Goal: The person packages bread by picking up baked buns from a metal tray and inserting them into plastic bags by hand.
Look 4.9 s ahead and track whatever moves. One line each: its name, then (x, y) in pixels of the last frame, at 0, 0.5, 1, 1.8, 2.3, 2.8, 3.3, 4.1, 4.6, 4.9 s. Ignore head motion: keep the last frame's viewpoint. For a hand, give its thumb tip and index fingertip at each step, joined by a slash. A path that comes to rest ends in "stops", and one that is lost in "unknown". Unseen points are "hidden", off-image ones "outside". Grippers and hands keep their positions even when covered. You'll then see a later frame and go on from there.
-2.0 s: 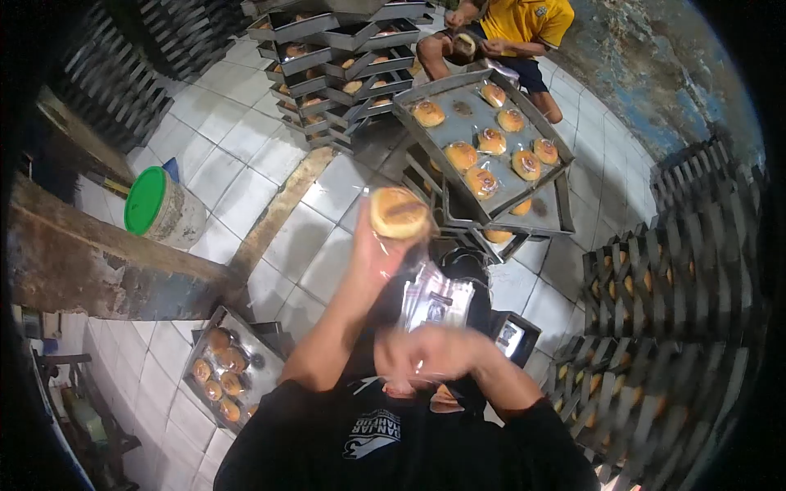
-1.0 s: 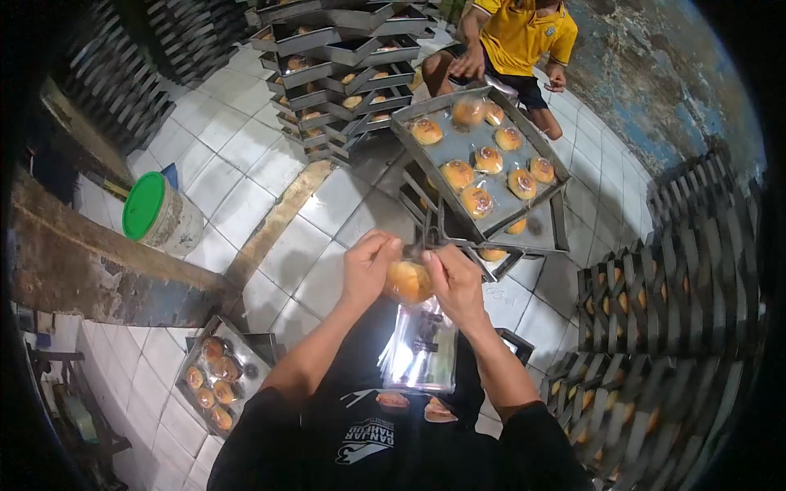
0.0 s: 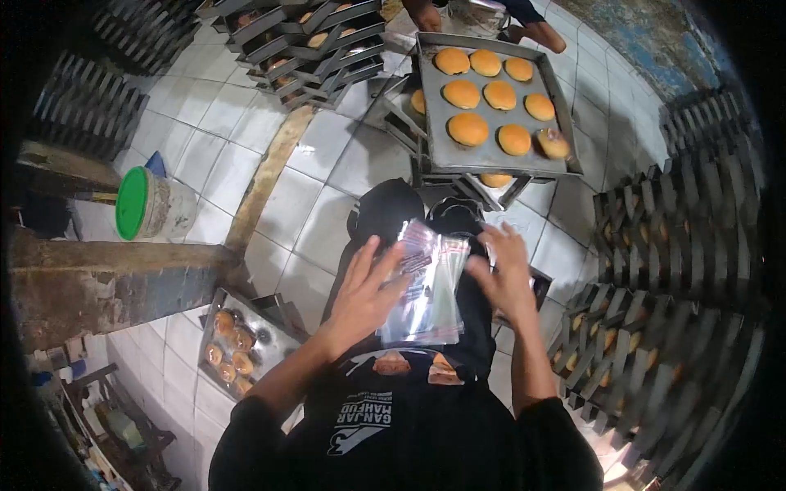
baked bun: (467, 129) (467, 129) (461, 125) (375, 180) (388, 170) (386, 224) (390, 214) (469, 136) stops
clear printed plastic bag: hidden (401, 215) (351, 175) (378, 173) (390, 173) (390, 220) (392, 211) (469, 135) stops
clear printed plastic bag: hidden hidden hidden hidden hidden hidden hidden hidden (416, 211) (379, 169)
left hand: (398, 295)/(408, 271) (372, 230)/(380, 238) (346, 183)/(358, 186) (363, 196)/(378, 181) (333, 160)/(381, 152) (342, 192)/(367, 188) (335, 209)/(342, 216) (395, 306)/(409, 287) (380, 235)/(390, 239) (371, 196)/(381, 197)
right hand: (479, 259)/(495, 230) (483, 129)/(488, 131) (449, 137)/(467, 118) (379, 234)/(369, 193) (374, 269)/(373, 258) (408, 216)/(410, 205) (424, 201)/(427, 228) (448, 284)/(455, 248) (521, 216)/(521, 224) (510, 125)/(520, 127)

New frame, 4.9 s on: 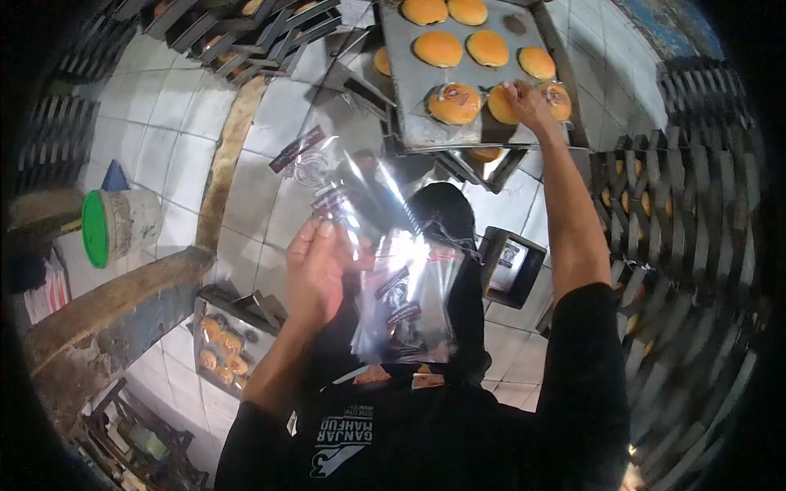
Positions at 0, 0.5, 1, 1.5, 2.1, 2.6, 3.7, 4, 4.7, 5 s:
baked bun: (504, 104) (497, 158) (331, 240) (333, 175) (315, 182) (334, 220) (459, 137) (503, 112) stops
clear printed plastic bag: (329, 184) (334, 137) (336, 156) (344, 165) (328, 173) (340, 210) (459, 139) (503, 111) stops
clear printed plastic bag: hidden hidden hidden hidden hidden hidden hidden hidden (379, 343) (379, 327)
left hand: (323, 226)/(338, 221) (306, 183)/(321, 183) (296, 230)/(337, 210) (272, 208)/(323, 174) (239, 217)/(294, 176) (252, 234)/(293, 216) (332, 246)/(338, 238) (391, 332)/(375, 315) (355, 353)/(359, 336) (366, 357)/(368, 336)
right hand: (503, 87)/(514, 88) (486, 195)/(504, 146) (351, 308)/(336, 282) (346, 309)/(334, 293) (328, 382)/(353, 373) (362, 317)/(368, 302) (478, 226)/(476, 233) (469, 276)/(487, 237) (414, 362)/(441, 332) (425, 358)/(416, 347)

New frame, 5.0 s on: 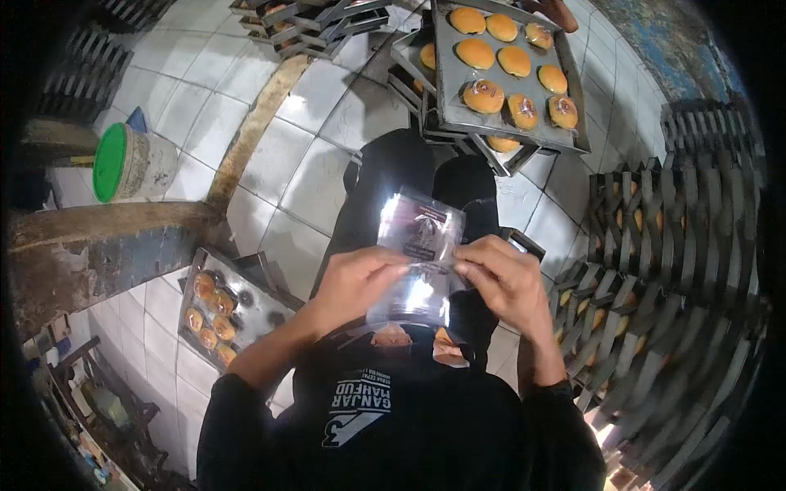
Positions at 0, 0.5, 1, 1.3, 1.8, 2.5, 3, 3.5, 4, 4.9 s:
baked bun: (475, 53) (475, 53) (457, 42) (458, 102) (396, 149) (400, 117) (395, 164) (401, 158) (463, 77) (467, 44)
clear printed plastic bag: (420, 239) (374, 137) (382, 125) (356, 95) (391, 111) (400, 122) (395, 163) (401, 146) (463, 77) (467, 43)
left hand: (399, 274)/(405, 252) (371, 164)/(384, 173) (368, 137)/(386, 144) (347, 92)/(361, 97) (389, 120)/(417, 119) (348, 99)/(399, 93) (353, 134)/(376, 131) (344, 111)/(356, 133) (388, 131)/(386, 95) (407, 259)/(432, 236)
right hand: (464, 266)/(459, 251) (500, 49)/(494, 60) (448, 41)/(470, 32) (455, 112)/(472, 77) (412, 196)/(416, 153) (388, 220)/(393, 215) (427, 168)/(429, 158) (455, 112)/(455, 142) (481, 121)/(488, 112) (478, 270)/(487, 242)

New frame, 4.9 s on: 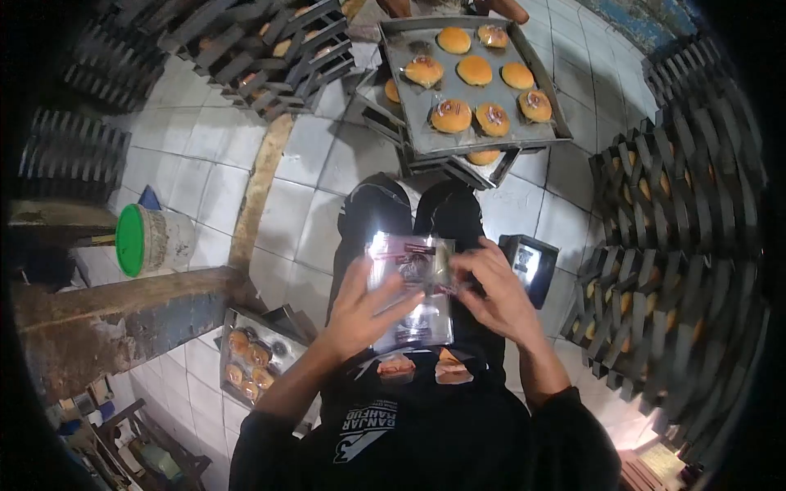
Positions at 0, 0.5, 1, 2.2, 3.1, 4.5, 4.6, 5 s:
baked bun: (474, 70) (477, 74) (454, 80) (359, 166) (394, 227) (470, 75) stops
clear printed plastic bag: (411, 273) (375, 208) (344, 164) (365, 167) (397, 214) (470, 73) stops
clear printed plastic bag: hidden hidden hidden hidden hidden (404, 227) (378, 182) (371, 201)
left hand: (389, 295)/(404, 271) (350, 196)/(366, 202) (326, 166)/(340, 169) (296, 174)/(349, 152) (323, 185)/(336, 193) (386, 255)/(395, 251) (367, 213)/(377, 213) (371, 211)/(378, 214)
right hand: (457, 292)/(457, 265) (473, 57)/(487, 60) (445, 80)/(450, 71) (361, 250)/(363, 239) (379, 186)/(390, 195) (499, 138)/(496, 139) (515, 80)/(516, 90) (506, 70)/(517, 74)

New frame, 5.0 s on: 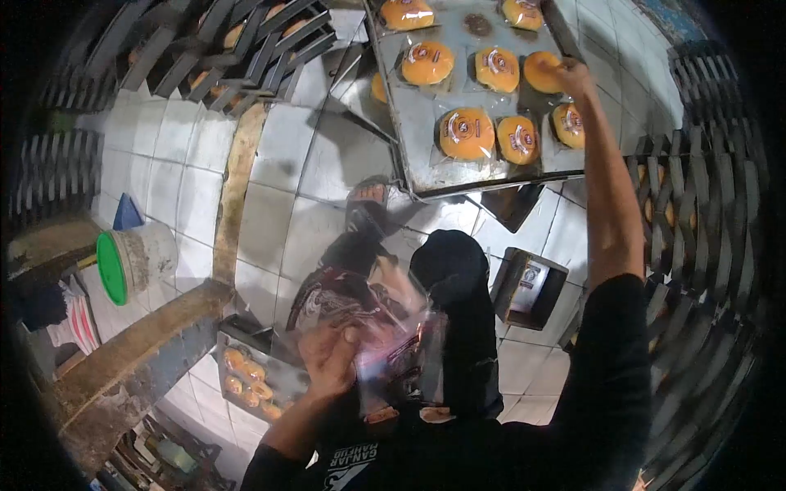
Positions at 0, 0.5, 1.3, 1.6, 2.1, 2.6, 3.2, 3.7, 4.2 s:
baked bun: (544, 71) (530, 225) (317, 392) (313, 360) (307, 317) (291, 302) (351, 391) (354, 350) (603, 128)
clear printed plastic bag: (350, 307) (286, 275) (293, 346) (314, 350) (300, 352) (296, 301) (349, 372) (355, 349) (603, 128)
left hand: (350, 330)/(360, 321) (298, 301)/(313, 278) (270, 353)/(307, 334) (309, 369)/(335, 331) (243, 314)/(303, 279) (239, 290)/(281, 264) (276, 353)/(308, 344) (310, 346)/(326, 338) (380, 390)/(395, 377)
right hand: (540, 66)/(552, 69) (554, 251)/(541, 187) (346, 400)/(317, 398) (344, 387)/(311, 373) (340, 426)/(338, 423) (353, 488)/(365, 479) (373, 365)/(390, 352) (409, 347)/(403, 353) (471, 340)/(495, 299)

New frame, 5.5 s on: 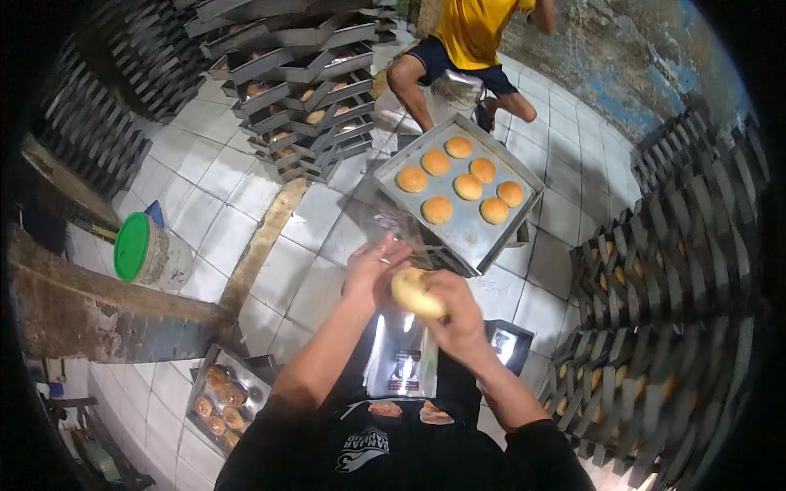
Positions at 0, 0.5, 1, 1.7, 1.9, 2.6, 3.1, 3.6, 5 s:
baked bun: (418, 293) (371, 272) (374, 241) (367, 277) (383, 293) (385, 288) (469, 239) stops
baked bun: (437, 210) (437, 210) (437, 210) (437, 210) (437, 210) (437, 210) (437, 210) (437, 210) (441, 283)
clear printed plastic bag: (383, 231) (355, 237) (374, 245) (368, 279) (383, 290) (385, 287) (469, 238) stops
clear printed plastic bag: hidden hidden hidden hidden hidden hidden (405, 341) (363, 276) (362, 225)
left hand: (385, 235)/(390, 241) (357, 267)/(376, 258) (338, 240)/(372, 228) (322, 261)/(356, 257) (346, 265)/(370, 263) (352, 286)/(357, 297) (386, 353)/(399, 332) (359, 283)/(368, 287) (365, 227)/(375, 230)
right hand: (433, 301)/(437, 279) (375, 309)/(367, 279) (382, 306)/(380, 295) (390, 325)/(399, 315) (400, 290)/(404, 281) (414, 297)/(407, 306) (463, 321)/(471, 301) (447, 202)/(454, 204) (439, 291)/(451, 269)

